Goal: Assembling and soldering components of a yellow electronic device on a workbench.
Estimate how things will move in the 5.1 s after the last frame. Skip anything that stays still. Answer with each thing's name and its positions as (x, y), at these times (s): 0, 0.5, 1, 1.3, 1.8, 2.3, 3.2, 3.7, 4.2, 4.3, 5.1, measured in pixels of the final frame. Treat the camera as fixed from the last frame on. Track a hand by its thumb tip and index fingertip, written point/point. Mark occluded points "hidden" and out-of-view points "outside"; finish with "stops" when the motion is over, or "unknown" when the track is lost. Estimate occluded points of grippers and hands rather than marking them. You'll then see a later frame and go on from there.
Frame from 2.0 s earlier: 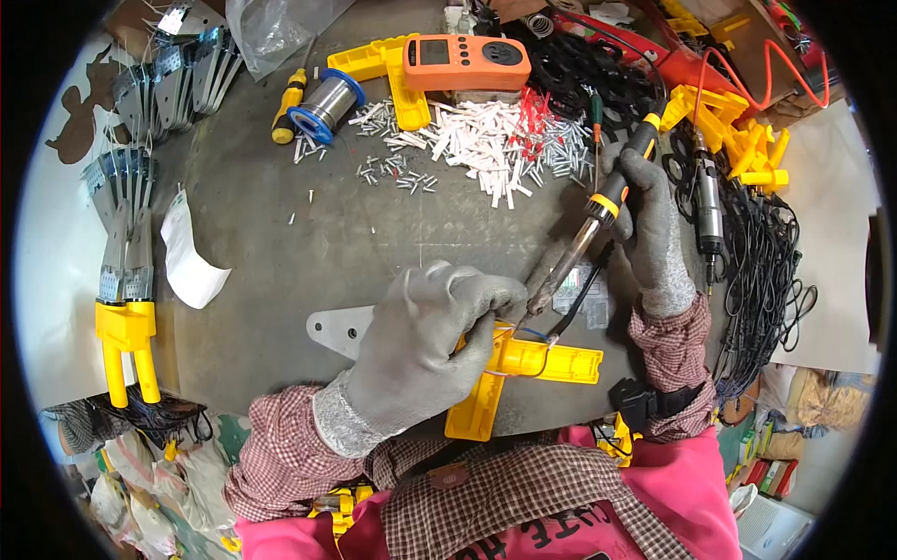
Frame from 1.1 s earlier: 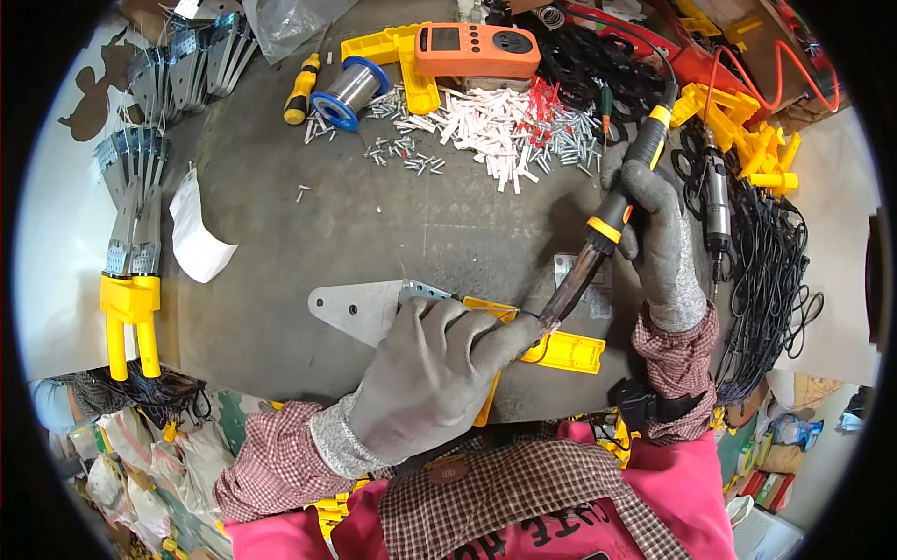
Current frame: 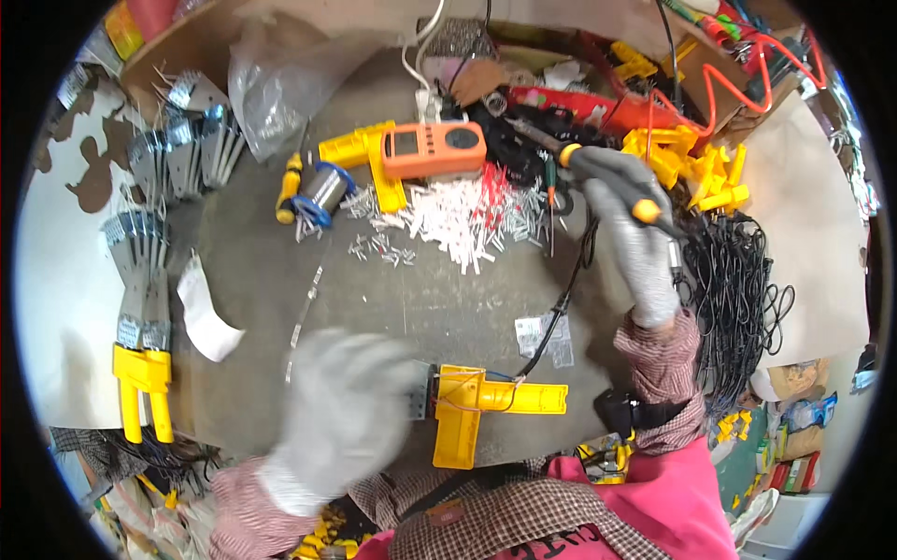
black and yellow soldering iron: (577, 158) (506, 113) stops
yellow device with metal plate and cord: (460, 392) (460, 392) (484, 394) (393, 386) (479, 392) (474, 394) (461, 392) (472, 397) (446, 364) (443, 361) (452, 365)
green-handled screwdriver: (551, 196) (551, 196) (551, 196) (551, 196) (551, 196) (551, 196) (551, 196) (551, 196) (563, 184) (565, 182) (505, 364)
left hand: (388, 395)/(412, 373) (479, 383)/(479, 342) (475, 405)/(467, 382) (513, 390)/(521, 369) (455, 394)/(460, 374) (452, 397)/(460, 375) (435, 418)/(457, 404) (456, 397)/(471, 390) (443, 406)/(452, 377) (445, 411)/(454, 382) (471, 412)/(456, 381)
right hand: (591, 183)/(589, 155) (543, 149)/(531, 99) (542, 394)/(527, 362) (537, 367)/(535, 345) (528, 381)/(519, 382) (508, 374)/(495, 361) (493, 360)/(497, 333) (490, 367)/(489, 339) (551, 174)/(567, 158) (557, 152)/(573, 133) (493, 382)/(475, 357)

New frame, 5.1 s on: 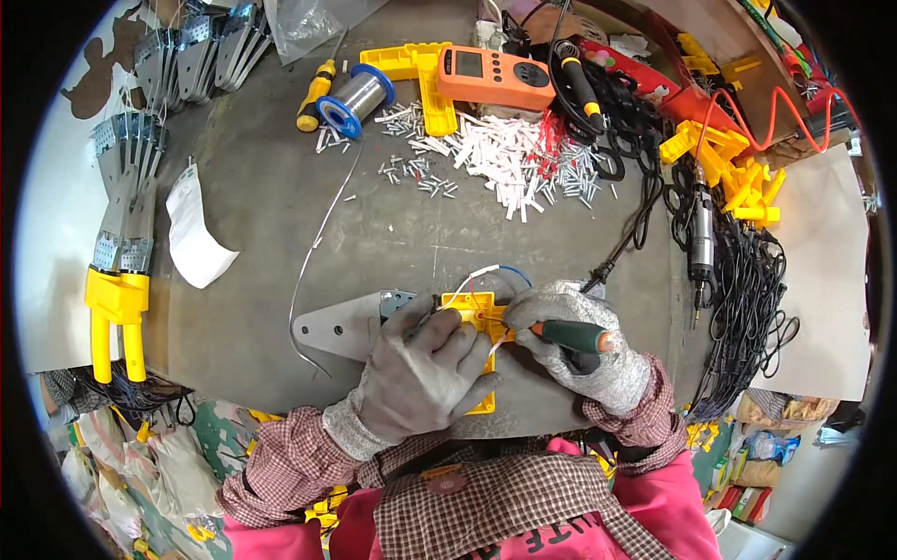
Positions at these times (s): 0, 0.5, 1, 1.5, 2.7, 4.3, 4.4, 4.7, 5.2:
yellow device with metal plate and cord: (474, 322) (414, 304) (465, 317) (476, 323) (427, 324) (449, 322) (448, 321) (432, 302) (435, 312)
green-handled screwdriver: (544, 330) (583, 288) (613, 251) stops
yellow plastic housing cover: hidden hidden hidden hidden hidden (484, 327) (485, 325) (470, 303) (467, 315)
left hand: (488, 377)/(478, 341) (648, 326)/(635, 258) (462, 398)/(481, 361) (454, 350)/(466, 338) (467, 421)/(464, 369) (474, 441)/(474, 387) (473, 439)/(477, 388) (508, 420)/(514, 341) (399, 171)/(381, 153)
right hand: (519, 348)/(509, 317) (497, 350)/(484, 315) (598, 275)/(598, 244) (584, 330)/(573, 306) (526, 312)/(489, 295) (517, 337)/(513, 294) (518, 334)/(515, 292) (525, 282)/(532, 267) (426, 167)/(411, 155)

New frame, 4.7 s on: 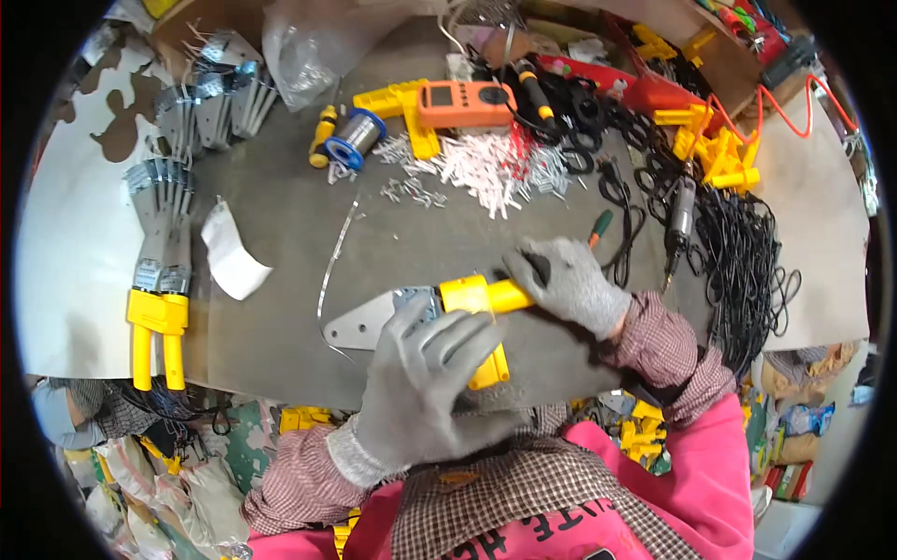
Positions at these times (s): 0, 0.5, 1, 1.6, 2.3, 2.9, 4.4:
yellow device with metal plate and cord: (437, 302) (442, 312) (453, 314) (441, 314) (441, 314) (422, 311) (447, 318)
yellow plastic housing cover: (471, 300) (471, 312) (475, 317) (469, 318) (469, 318) (478, 371) (475, 318)
left hand: (509, 390)/(500, 314) (397, 196)/(380, 183) (434, 311)/(432, 291) (377, 314)/(385, 299) (433, 257)/(431, 244) (539, 310)/(554, 279) (427, 244)/(430, 234)
right hand: (513, 272)/(519, 260) (419, 189)/(406, 181) (496, 280)/(486, 265) (496, 316)/(484, 301) (508, 227)/(502, 207) (553, 320)/(554, 299) (550, 312)/(559, 302)

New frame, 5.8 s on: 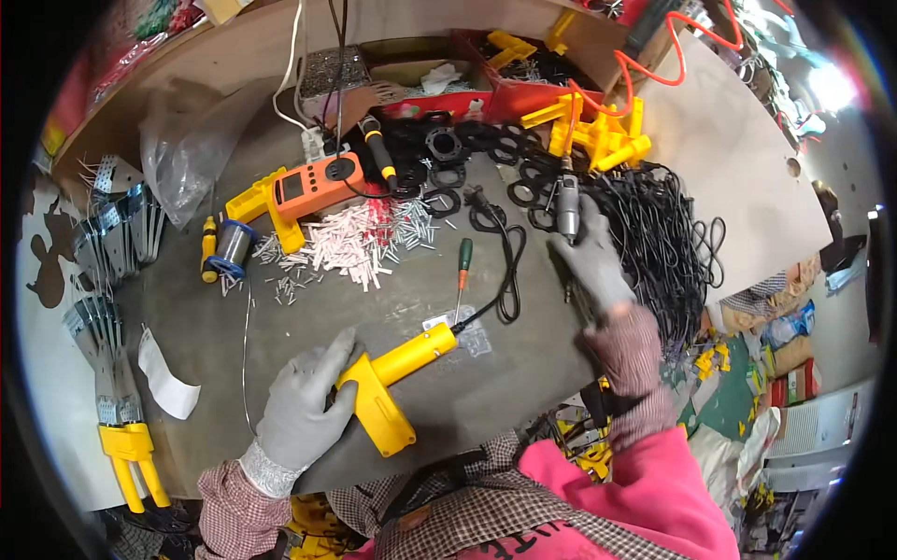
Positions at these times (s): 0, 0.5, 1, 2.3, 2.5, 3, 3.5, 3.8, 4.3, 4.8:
yellow device with metal plate and cord: (357, 381) (343, 377) (349, 381) (368, 361) (361, 366) (365, 385) (372, 407) (446, 389) (383, 366) (383, 366)
yellow plastic housing cover: (373, 389) (403, 426) (412, 436) (437, 414) (431, 415) (383, 401) (391, 414) (434, 452) (365, 373) (365, 373)
silver pneumatic screwdriver: (568, 213) (551, 261) (468, 325) (376, 530) (316, 522) (147, 372) (552, 289) (585, 254) stops
left hand: (345, 389)/(345, 332) (440, 355)/(432, 320) (445, 362)/(436, 334) (457, 345)/(431, 337) (444, 342)/(426, 332) (388, 392)/(381, 347) (382, 415)/(367, 372) (453, 393)/(436, 372) (379, 402)/(391, 421) (403, 257)/(401, 259)
right hand: (556, 239)/(577, 202) (594, 243)/(565, 190) (526, 372)/(454, 305) (461, 552)/(388, 511) (427, 530)/(366, 487) (322, 381)/(298, 333) (544, 249)/(554, 242) (491, 202)/(495, 170) (460, 221)/(460, 208) (453, 219)/(447, 196)

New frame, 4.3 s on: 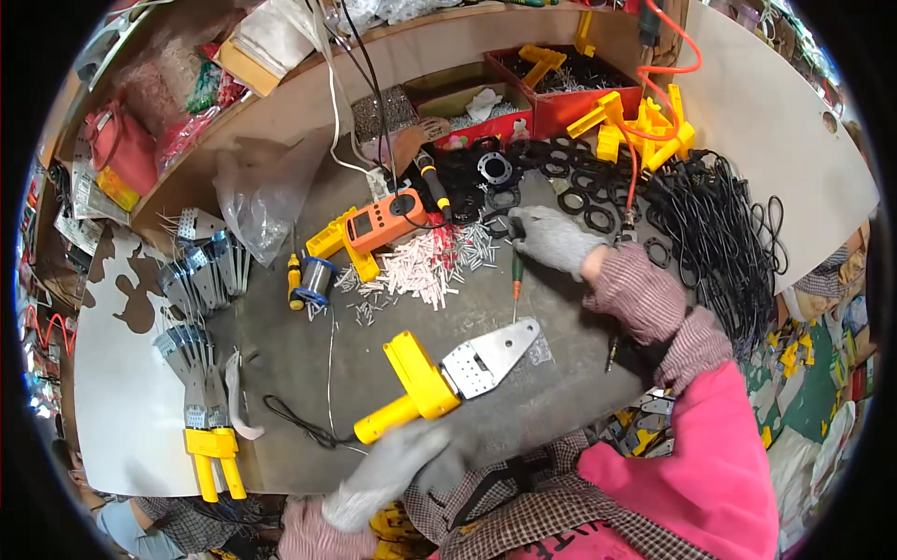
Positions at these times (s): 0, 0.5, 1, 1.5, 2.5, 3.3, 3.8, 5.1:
silver pneumatic screwdriver: (624, 252) (624, 252) (624, 252) (624, 252) (613, 284) (532, 325) (526, 325) (499, 302)
left hand: (440, 416)/(453, 433) (464, 285)/(463, 287) (450, 364)/(455, 358) (438, 376)/(444, 373) (451, 405)/(436, 378) (447, 402)/(435, 370) (446, 403)/(437, 372) (441, 394)/(436, 367)
right hand: (511, 246)/(510, 234) (508, 244)/(499, 223) (489, 390)/(479, 384) (478, 401)/(466, 391) (604, 285)/(623, 249) (563, 293)/(551, 282) (555, 295)/(544, 285) (543, 286)/(510, 275)

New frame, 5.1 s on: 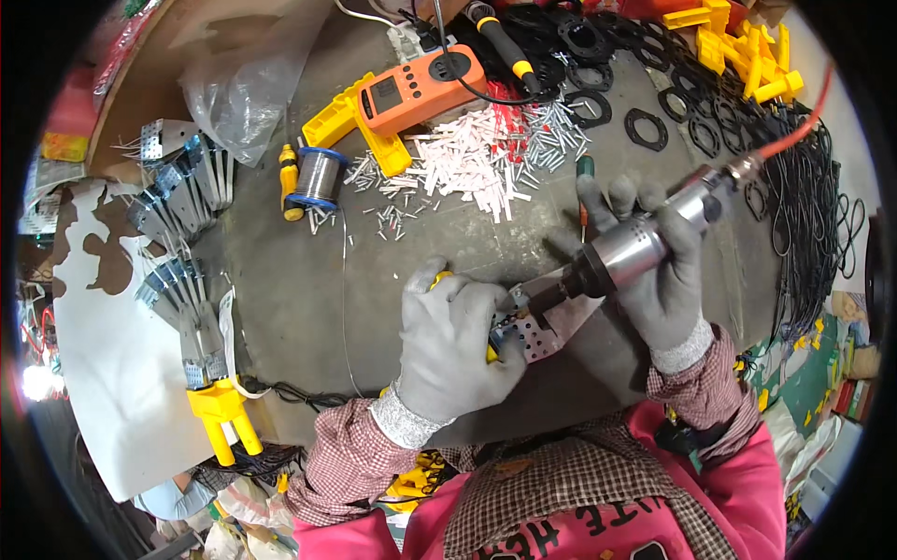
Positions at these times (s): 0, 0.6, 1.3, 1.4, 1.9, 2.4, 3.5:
yellow device with metal plate and cord: (500, 336) (482, 340) (511, 347) (508, 347) (510, 351) (506, 345) (557, 362)
yellow plastic housing cover: (489, 351) (460, 347) (494, 368) (490, 366) (493, 370) (491, 368) (531, 375)
silver pneumatic screwdriver: (638, 246) (654, 276) (670, 280) (659, 278) (660, 285) (675, 324) hidden
left hand: (500, 335)/(499, 301) (455, 393)/(434, 354) (454, 404)/(428, 378) (452, 406)/(425, 378) (453, 404)/(429, 379) (452, 401)/(425, 380) (506, 427)/(509, 392)
right hand: (676, 221)/(630, 191) (671, 246)/(637, 166) (695, 252)/(679, 222) (688, 248)/(673, 221) (681, 250)/(666, 226) (701, 293)/(690, 249) (371, 314)/(336, 295)

